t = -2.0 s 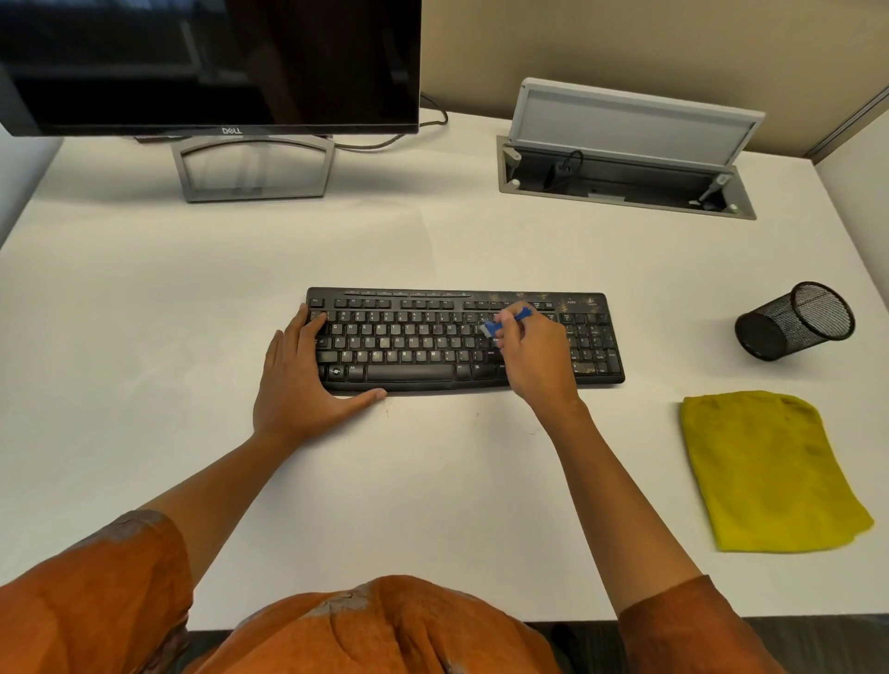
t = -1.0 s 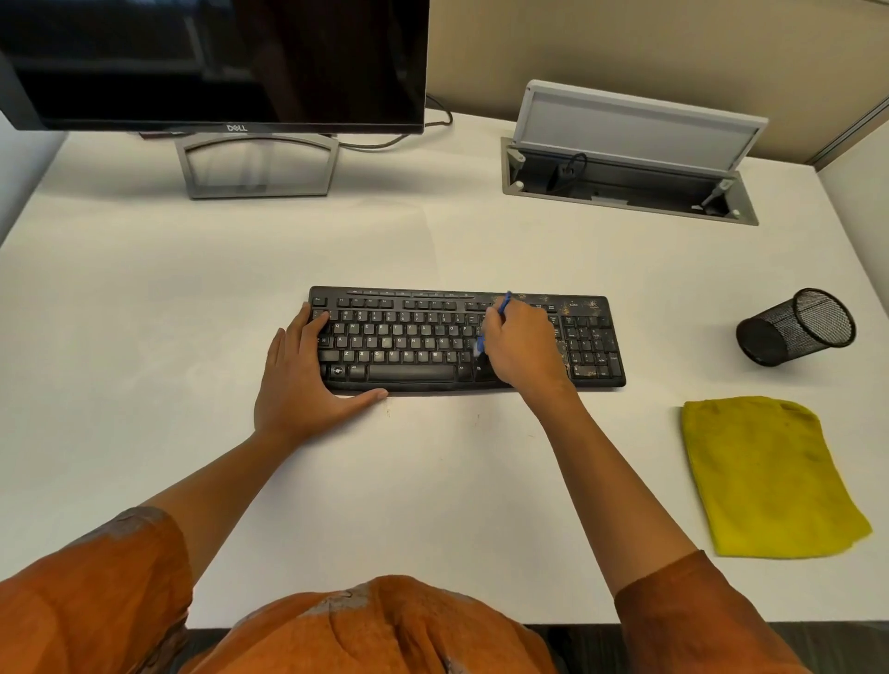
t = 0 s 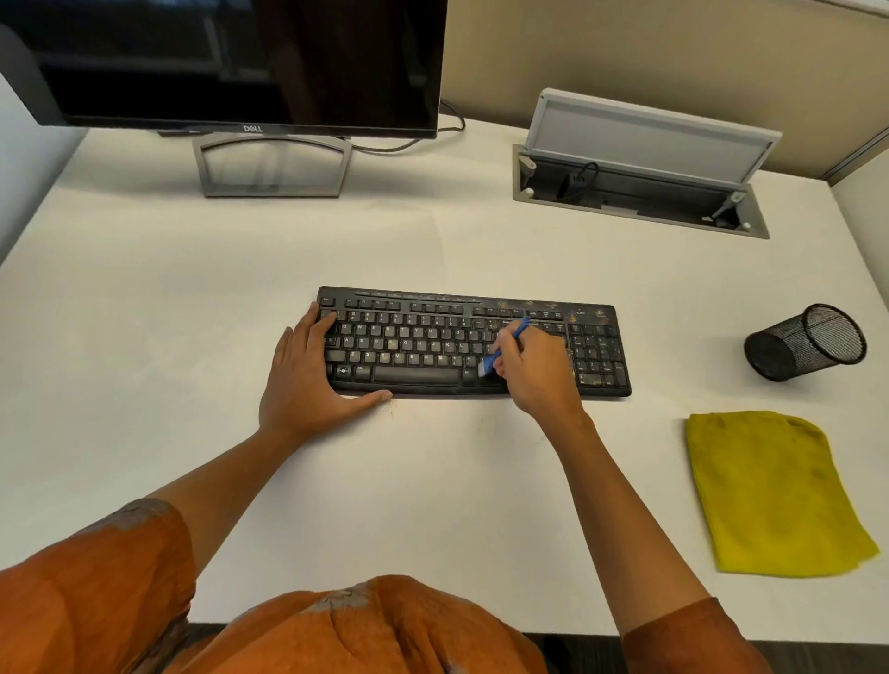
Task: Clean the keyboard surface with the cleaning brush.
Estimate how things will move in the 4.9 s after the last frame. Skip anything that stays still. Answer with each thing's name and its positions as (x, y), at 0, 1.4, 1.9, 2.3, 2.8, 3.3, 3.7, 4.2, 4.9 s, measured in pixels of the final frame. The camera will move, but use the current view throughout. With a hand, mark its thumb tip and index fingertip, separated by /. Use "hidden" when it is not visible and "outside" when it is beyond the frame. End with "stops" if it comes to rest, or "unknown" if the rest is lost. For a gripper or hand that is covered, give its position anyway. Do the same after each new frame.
small blue cleaning brush: (503, 347) (504, 302) (507, 314) (491, 306) (492, 292) (485, 284) (512, 283) stops
left hand: (388, 393)/(337, 315) (469, 388)/(443, 276) (450, 396)/(452, 276) stops
right hand: (507, 329)/(497, 353) (506, 292)/(500, 310) (509, 297)/(506, 321) (491, 292)/(489, 310) (491, 280)/(488, 299) (487, 276)/(481, 289) (515, 273)/(509, 288) (533, 270)/(530, 283) (523, 273)/(522, 286)

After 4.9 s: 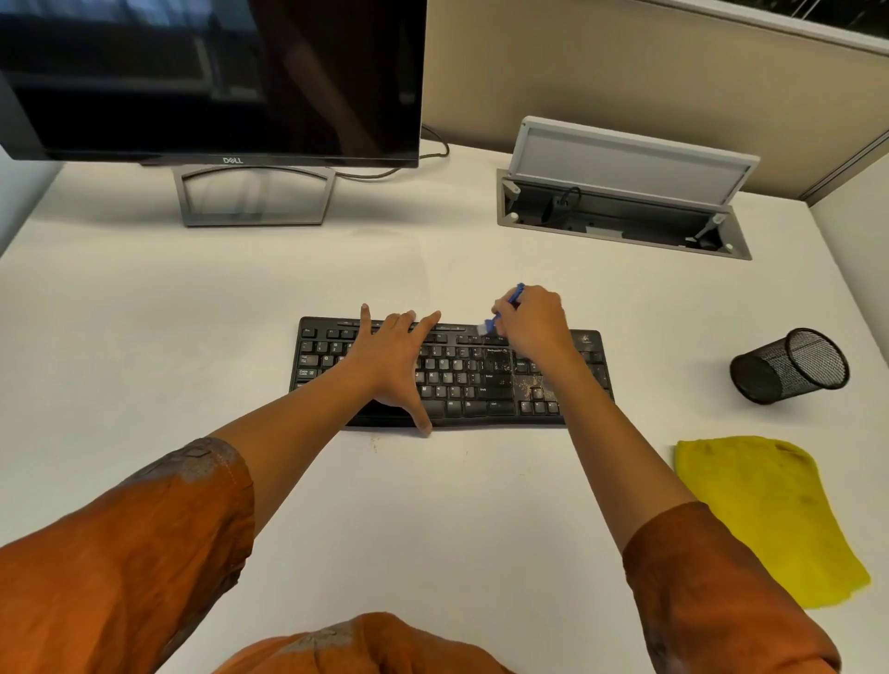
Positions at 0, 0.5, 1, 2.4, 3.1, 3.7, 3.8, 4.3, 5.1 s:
small blue cleaning brush: (501, 311) (541, 319) (526, 318) (509, 323) (505, 321) (495, 327) (493, 315) (489, 330) (474, 335)
right hand: (506, 301)/(506, 314) (542, 304)/(544, 318) (529, 306)/(520, 325) (510, 311)/(499, 330) (507, 312)/(498, 337) (494, 309)/(486, 334) (494, 304)/(486, 326) (491, 311)/(485, 337) (475, 316)/(474, 339)

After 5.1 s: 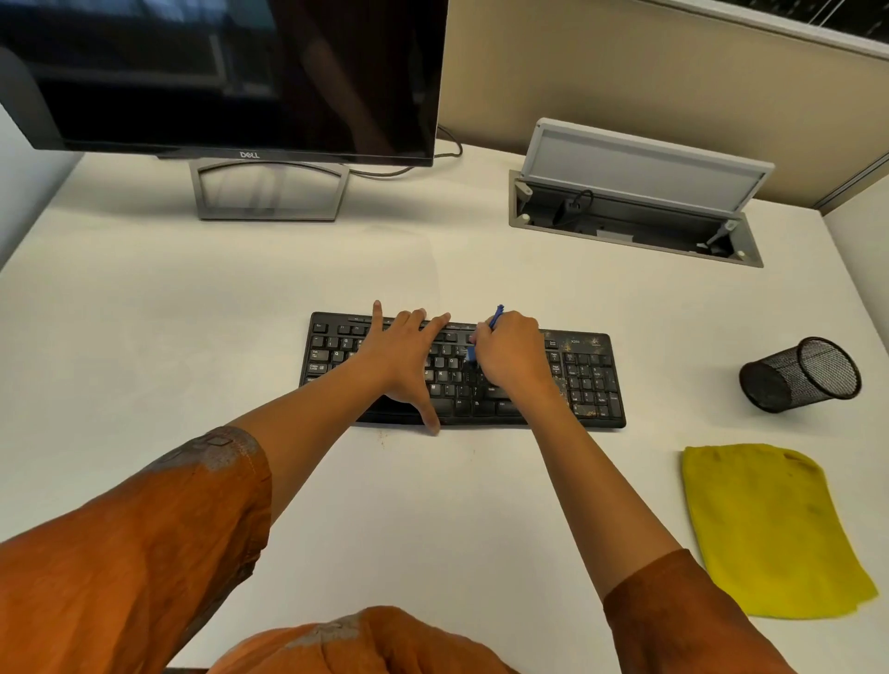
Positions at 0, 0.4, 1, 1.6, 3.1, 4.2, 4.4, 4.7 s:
small blue cleaning brush: (483, 335) (487, 326) (508, 335) (511, 329) (523, 347) (552, 358) (547, 351) (555, 356)
left hand: (440, 427)/(444, 310) (440, 427)/(444, 310) (440, 427)/(444, 310) (481, 428)/(488, 303) (481, 426)/(487, 307) stops
right hand: (485, 316)/(484, 338) (487, 312)/(483, 337) (510, 329)/(501, 344) (516, 320)/(510, 337) (530, 331)/(518, 351) (557, 337)/(543, 357) (555, 343)/(540, 362) (562, 343)/(545, 364)

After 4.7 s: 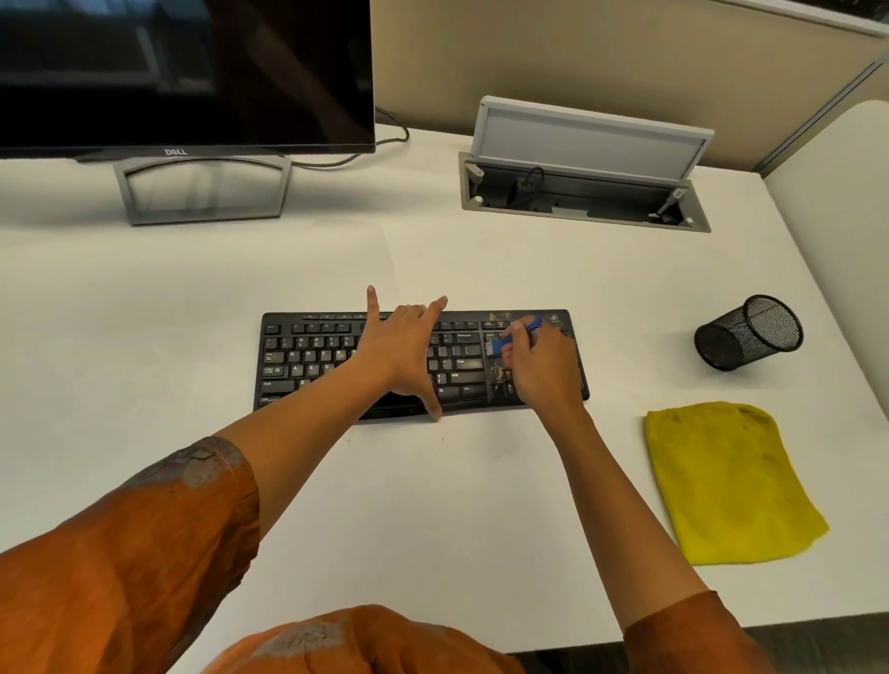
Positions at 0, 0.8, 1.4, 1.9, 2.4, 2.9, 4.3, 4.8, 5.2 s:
small blue cleaning brush: (514, 336) (512, 367) (491, 366) (511, 344) (469, 334) (458, 346) (466, 356) (493, 366) (457, 374)
right hand: (520, 323)/(506, 345) (519, 353)/(505, 379) (500, 344)/(492, 372) (513, 330)/(498, 352) (469, 319)/(462, 336) (457, 335)/(456, 356) (468, 342)/(464, 365) (498, 345)/(496, 371) (460, 358)/(455, 380)

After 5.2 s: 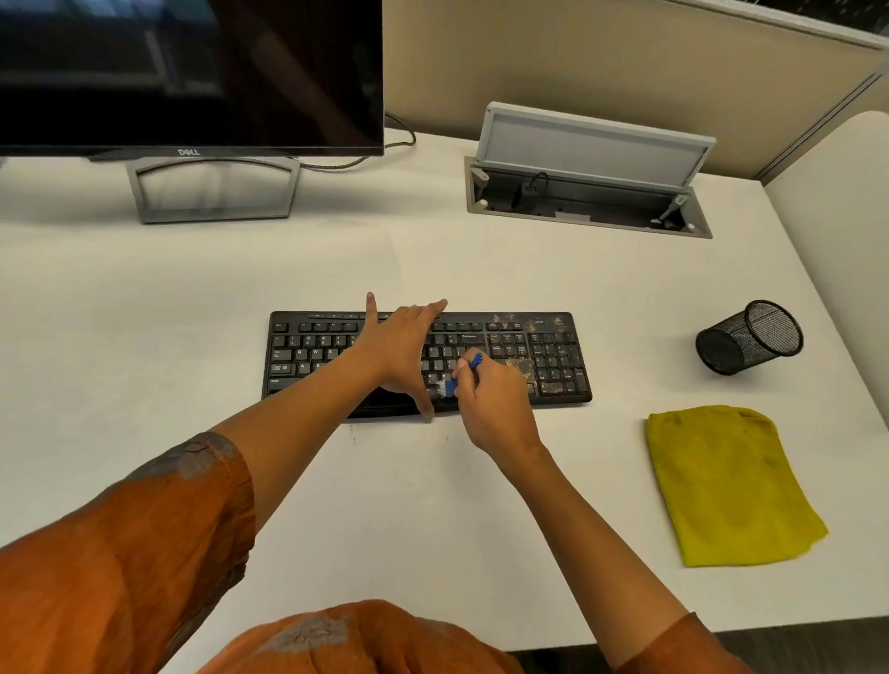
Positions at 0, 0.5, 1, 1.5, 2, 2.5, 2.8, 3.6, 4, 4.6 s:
small blue cleaning brush: (463, 374) (459, 369) (457, 355) (473, 328) (522, 305) (493, 301) (477, 305) (551, 299) (518, 298) (556, 305)
right hand: (465, 358)/(460, 380) (460, 350)/(456, 373) (462, 343)/(451, 365) (467, 319)/(461, 330) (530, 293)/(521, 313) (495, 287)/(494, 303) (483, 294)/(476, 303) (561, 289)/(557, 301) (522, 293)/(517, 300) (565, 299)/(556, 306)

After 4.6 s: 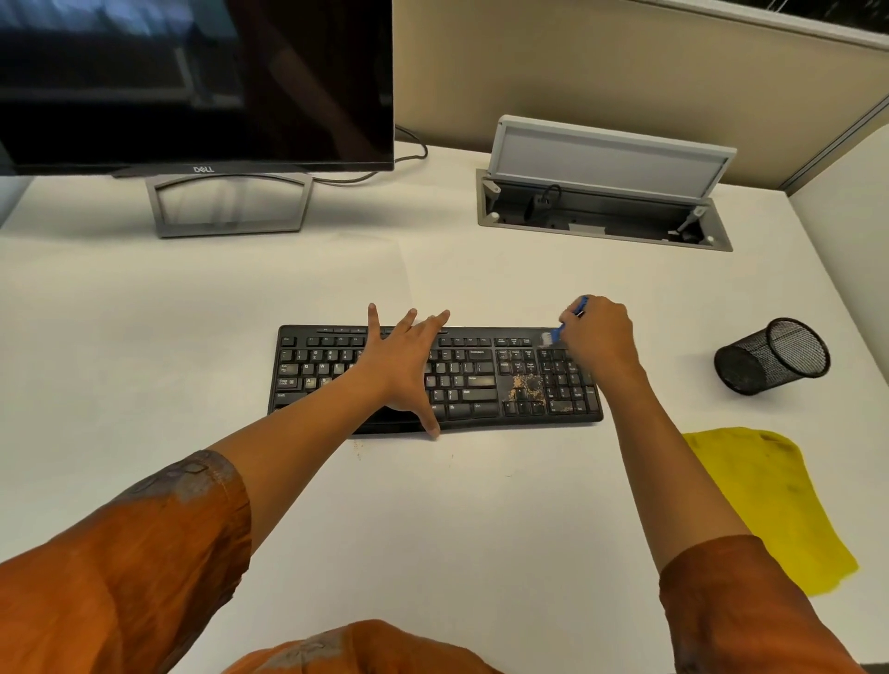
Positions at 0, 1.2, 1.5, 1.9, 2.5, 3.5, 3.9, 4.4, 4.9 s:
small blue cleaning brush: (567, 321) (577, 322) (591, 315) (613, 323) (589, 318) (521, 336) (549, 333) (530, 313) (529, 332)
right hand: (576, 315)/(566, 322) (581, 317)/(574, 322) (589, 313)/(583, 319) (618, 313)/(608, 326) (598, 317)/(589, 321) (528, 332)/(523, 339) (563, 328)/(554, 336) (534, 304)/(527, 317) (538, 318)/(529, 341)

